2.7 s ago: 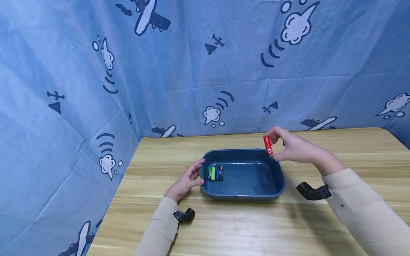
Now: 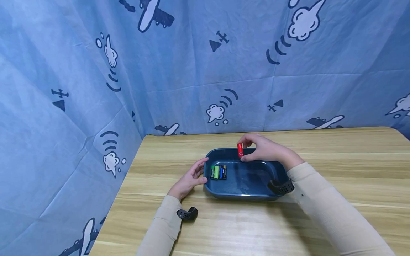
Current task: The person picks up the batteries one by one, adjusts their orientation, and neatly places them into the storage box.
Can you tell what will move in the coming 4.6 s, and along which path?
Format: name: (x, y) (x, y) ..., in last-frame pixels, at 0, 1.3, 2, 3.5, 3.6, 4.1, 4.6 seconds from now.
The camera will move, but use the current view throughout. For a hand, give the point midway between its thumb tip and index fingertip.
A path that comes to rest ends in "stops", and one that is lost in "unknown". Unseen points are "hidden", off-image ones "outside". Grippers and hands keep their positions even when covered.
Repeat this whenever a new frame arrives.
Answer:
red battery: (240, 150) (232, 155) (230, 159) (229, 169) stops
right hand: (246, 152) (239, 157) (237, 160) (236, 171) (235, 171) (236, 170) (235, 167)

